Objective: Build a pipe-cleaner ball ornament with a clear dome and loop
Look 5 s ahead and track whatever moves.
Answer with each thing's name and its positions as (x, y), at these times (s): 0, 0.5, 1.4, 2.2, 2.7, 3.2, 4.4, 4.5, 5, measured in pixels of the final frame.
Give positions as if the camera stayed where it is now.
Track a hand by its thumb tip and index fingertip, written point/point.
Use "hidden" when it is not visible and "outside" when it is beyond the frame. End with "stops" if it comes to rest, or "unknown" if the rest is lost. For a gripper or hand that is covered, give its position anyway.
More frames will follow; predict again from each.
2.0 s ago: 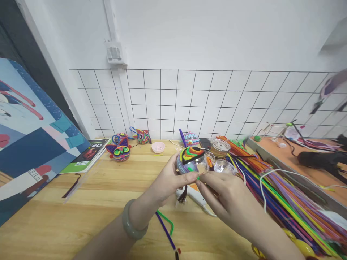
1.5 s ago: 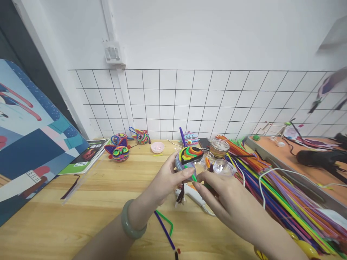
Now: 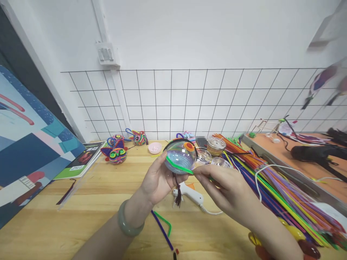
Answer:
clear ball ornament with colorful pipe cleaners and purple loop: (181, 157) (181, 157) (180, 160) (187, 165) (192, 168) (191, 167) (178, 186) (177, 188) (177, 189)
long green pipe cleaner: (191, 172) (187, 170) (197, 176) (204, 175) (208, 175) (207, 173) (204, 183) (203, 184) (201, 181)
left hand: (168, 152)/(180, 154) (169, 152)/(186, 156) (166, 153)/(185, 159) (173, 159)/(195, 163) (181, 167)/(197, 167) (178, 164)/(196, 164) (160, 193)/(181, 172) (158, 197)/(180, 168) (161, 197)/(178, 168)
right hand: (199, 177)/(193, 177) (200, 177)/(188, 174) (201, 176)/(200, 179) (202, 174)/(206, 175) (207, 175)/(207, 175) (204, 173)/(205, 173) (197, 188)/(197, 191) (196, 189)/(197, 193) (205, 183)/(195, 181)

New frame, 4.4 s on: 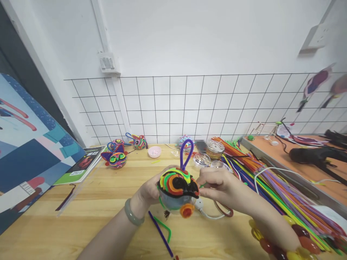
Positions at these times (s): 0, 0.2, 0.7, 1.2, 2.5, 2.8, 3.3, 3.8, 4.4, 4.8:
clear ball ornament with colorful pipe cleaners and purple loop: (177, 189) (176, 192) (176, 193) hidden (172, 171) (173, 168) (175, 166) (175, 165) (176, 162) (177, 162)
long green pipe cleaner: (202, 186) (200, 188) (199, 184) hidden (193, 166) (193, 166) (195, 162) stops
right hand: (195, 192)/(196, 195) (194, 192)/(195, 197) (203, 186)/(193, 184) (198, 197)/(191, 192) (190, 168)/(195, 177) (189, 170)/(193, 171) (194, 170)/(193, 171) (192, 168)/(193, 164) (196, 169)/(189, 163) (198, 169)/(185, 163)

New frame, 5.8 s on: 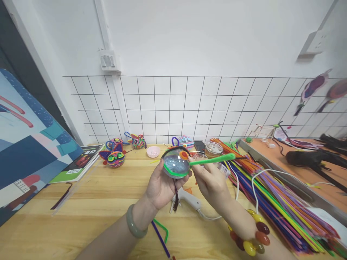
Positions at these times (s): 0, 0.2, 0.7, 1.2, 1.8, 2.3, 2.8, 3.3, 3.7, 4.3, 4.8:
long green pipe cleaner: (194, 163) (191, 167) (191, 165) (195, 166) (198, 165) (191, 176) (200, 164) (198, 165) (196, 166) (197, 166) (200, 162)
left hand: (165, 157)/(179, 157) (166, 159)/(178, 156) (165, 157)/(175, 152) (169, 161)/(179, 155) (172, 162)/(177, 153) (172, 161)/(176, 151) (177, 168)/(172, 150) (177, 169)/(174, 150) (174, 165)/(174, 150) (174, 165)/(176, 152) (173, 164)/(177, 152)
right hand: (197, 170)/(186, 161) (197, 170)/(185, 162) (194, 171)/(184, 162) (198, 171)/(191, 166) (199, 168)/(195, 165) (195, 176)/(185, 170) (201, 168)/(195, 161) (200, 170)/(192, 159) (197, 170)/(192, 158) (197, 169)/(192, 157) (199, 166)/(198, 150)

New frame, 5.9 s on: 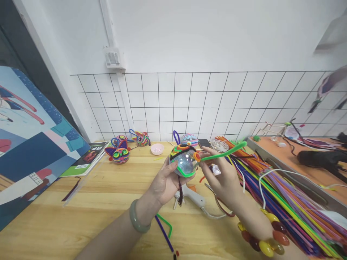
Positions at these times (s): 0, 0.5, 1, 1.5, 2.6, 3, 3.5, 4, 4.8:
long green pipe cleaner: (205, 159) (205, 157) (206, 155) (207, 179) (209, 179) (197, 172) (190, 170) stops
left hand: (178, 161)/(180, 149) (180, 165)/(180, 148) (180, 165)/(182, 150) (176, 159)/(178, 149) (183, 164)/(177, 148) (178, 159)/(183, 152) (178, 158)/(187, 155) stops
right hand: (203, 163)/(201, 148) (206, 160)/(202, 150) (206, 157)/(207, 143) (200, 167)/(205, 174) (194, 175)/(193, 179) (196, 174)/(196, 176) (200, 176)/(190, 173) (202, 177)/(191, 175) (203, 180)/(189, 172)

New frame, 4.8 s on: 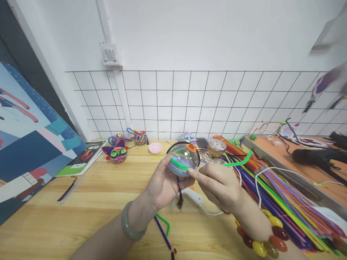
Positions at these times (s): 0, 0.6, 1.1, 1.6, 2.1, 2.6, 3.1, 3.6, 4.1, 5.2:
long green pipe cleaner: (188, 170) (191, 172) (190, 171) (190, 171) (190, 172) (192, 171) (192, 168) (204, 185) (189, 172) (197, 172)
left hand: (172, 155)/(186, 155) (169, 153)/(188, 161) (169, 153)/(190, 163) (167, 152)/(189, 164) (167, 152)/(189, 166) (164, 152)/(190, 165) (163, 150)/(188, 164) (178, 159)/(179, 151) (188, 167)/(178, 149) (192, 172)/(184, 153)
right hand: (201, 178)/(187, 171) (203, 178)/(191, 174) (202, 177)/(191, 173) (203, 177)/(192, 173) (204, 178)/(190, 174) (205, 177)/(191, 172) (205, 173)/(193, 169) (192, 182)/(191, 170) (196, 178)/(191, 179) (203, 171)/(202, 176)

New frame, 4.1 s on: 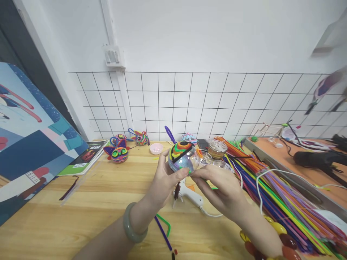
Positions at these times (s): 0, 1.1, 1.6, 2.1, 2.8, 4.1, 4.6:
clear ball ornament with colorful pipe cleaners and purple loop: (183, 158) (189, 163) (190, 164) (190, 165) (190, 165) (186, 162) (191, 166)
long green pipe cleaner: (191, 173) (198, 173) (199, 171) (200, 170) (198, 173) (196, 168) (206, 171)
left hand: (190, 168)/(179, 149) (193, 173)/(186, 154) (192, 170)/(187, 155) (195, 176)/(186, 158) (197, 177)/(186, 156) (190, 173)/(183, 153) (194, 175)/(188, 159)
right hand: (197, 179)/(193, 180) (205, 172)/(203, 177) (204, 171)/(203, 175) (202, 170)/(202, 175) (201, 172)/(200, 176) (208, 173)/(200, 169) (202, 170)/(199, 171)

